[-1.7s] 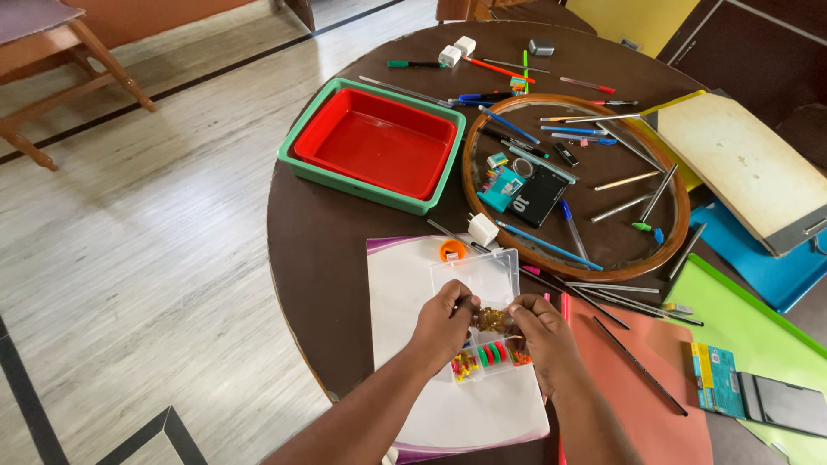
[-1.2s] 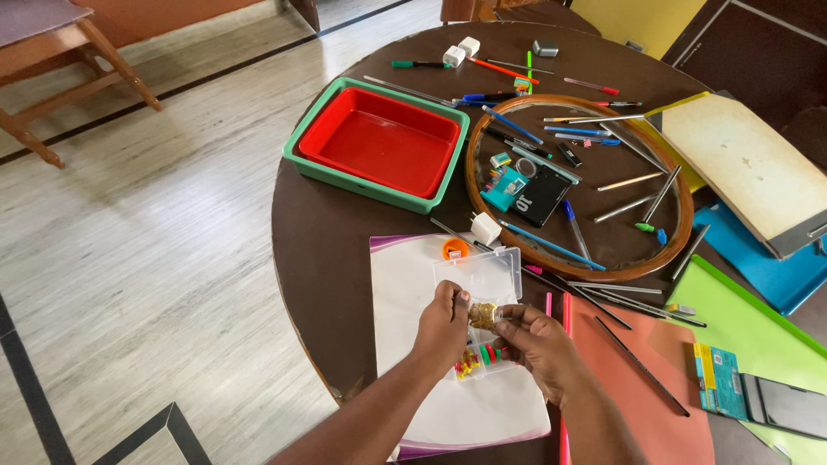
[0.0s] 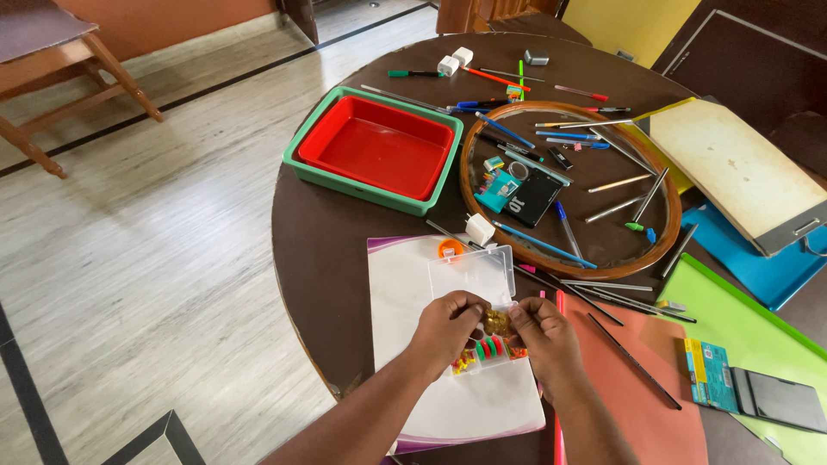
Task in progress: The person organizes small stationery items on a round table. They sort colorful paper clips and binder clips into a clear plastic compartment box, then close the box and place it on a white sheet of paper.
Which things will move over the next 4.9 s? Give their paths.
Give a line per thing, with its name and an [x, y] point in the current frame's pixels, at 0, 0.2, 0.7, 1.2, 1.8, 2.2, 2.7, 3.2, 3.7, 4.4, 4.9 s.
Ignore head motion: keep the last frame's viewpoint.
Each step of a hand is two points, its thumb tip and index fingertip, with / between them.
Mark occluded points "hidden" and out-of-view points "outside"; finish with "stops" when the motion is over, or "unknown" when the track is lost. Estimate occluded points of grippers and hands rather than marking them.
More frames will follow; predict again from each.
small packet of gold clips: [498, 322] [495, 321] [483, 323] [485, 320] [493, 321] [488, 323] [484, 326] stops
left hand: [481, 308]/[488, 311] [482, 309]/[482, 311] [471, 304]/[471, 310] [468, 306]/[467, 306] [448, 303]/[449, 300] [455, 326]/[455, 314] [464, 355]/[473, 323] [466, 355]/[476, 323] [451, 328]/[464, 303] [447, 334]/[432, 290] [442, 317]/[440, 299]
right hand: [514, 309]/[511, 314] [513, 311]/[510, 312] [500, 317]/[492, 320] [504, 320]/[497, 319] [501, 315]/[505, 316] [495, 316]/[504, 316] [490, 319]/[497, 320] [496, 321]/[493, 315] [495, 332]/[487, 324] [525, 329]/[522, 319] [491, 346]/[466, 324]

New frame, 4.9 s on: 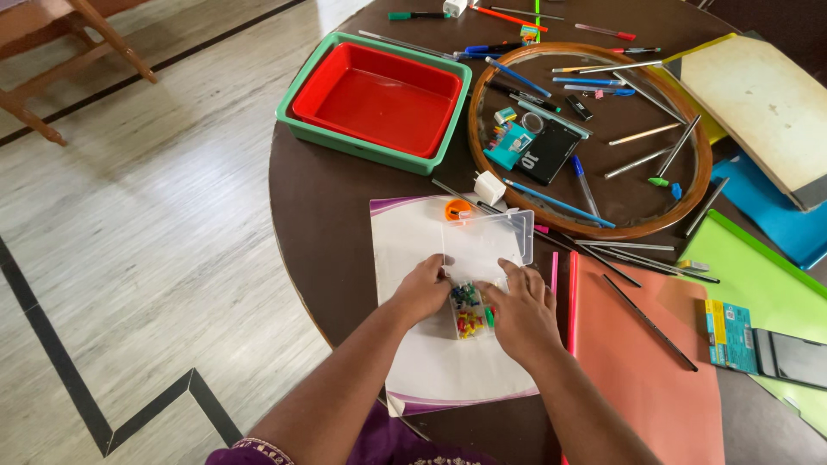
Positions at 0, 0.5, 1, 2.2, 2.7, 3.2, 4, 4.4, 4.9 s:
left hand: [450, 280]/[448, 261] [451, 281]/[450, 266] [451, 281]/[450, 266] [451, 282]/[450, 269] [450, 282]/[454, 268] [443, 250]/[451, 253] [464, 305]/[469, 272] [466, 327]/[479, 273] [472, 326]/[483, 278]
right hand: [501, 310]/[475, 287] [491, 313]/[466, 299] [495, 314]/[468, 300] [547, 318]/[510, 305] [558, 310]/[555, 301] [552, 319]/[544, 320] [565, 306]/[552, 310] [545, 318]/[544, 313] [535, 326]/[539, 279]

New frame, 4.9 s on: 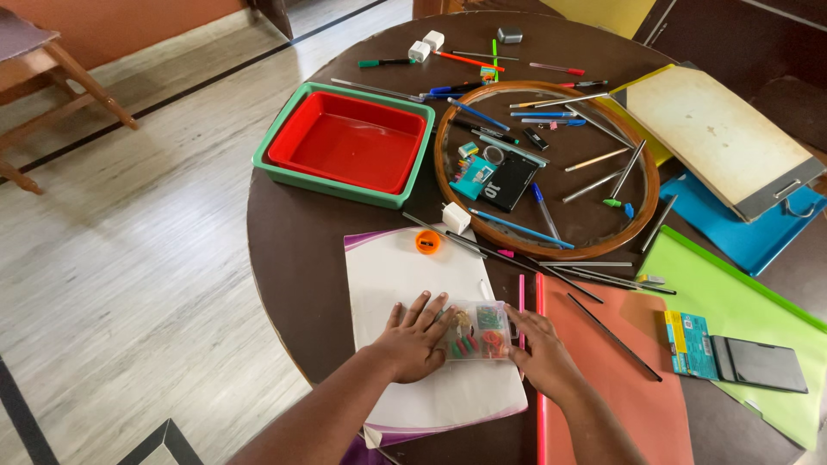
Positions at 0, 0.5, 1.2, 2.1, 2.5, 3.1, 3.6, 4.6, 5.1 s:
left hand: [446, 355]/[454, 307] [452, 370]/[455, 309] [447, 370]/[455, 310] [440, 374]/[458, 318] [447, 376]/[457, 324] [444, 381]/[454, 324] [449, 382]/[456, 303] [441, 379]/[426, 293] [453, 376]/[437, 296]
right hand: [508, 351]/[509, 305] [485, 372]/[478, 299] [479, 366]/[469, 310] [480, 381]/[467, 311] [493, 372]/[482, 331] [485, 396]/[479, 338] [492, 377]/[480, 321] [486, 379]/[519, 303] [521, 345]/[545, 313]

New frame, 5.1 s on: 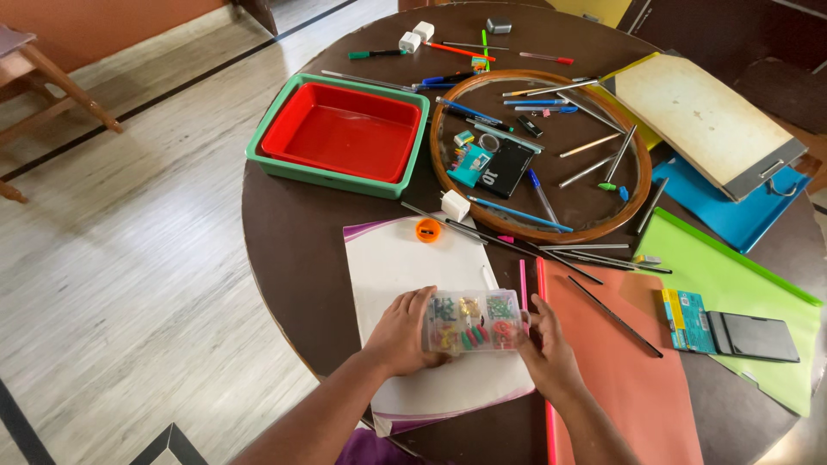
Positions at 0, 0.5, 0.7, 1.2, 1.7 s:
clear plastic compartment box: [472, 322] [585, 369] [623, 384] [621, 382] [608, 377]
small packet of gold clips: [469, 307] [579, 353] [618, 368] [616, 366] hidden
left hand: [447, 362]/[430, 284] [543, 385]/[532, 305] [551, 386]/[546, 324] [522, 392]/[516, 334] [493, 396]/[479, 339]
right hand: [514, 329]/[537, 297] [638, 381]/[631, 371] [675, 401]/[675, 396] [635, 379]/[671, 345] [602, 357]/[624, 324]

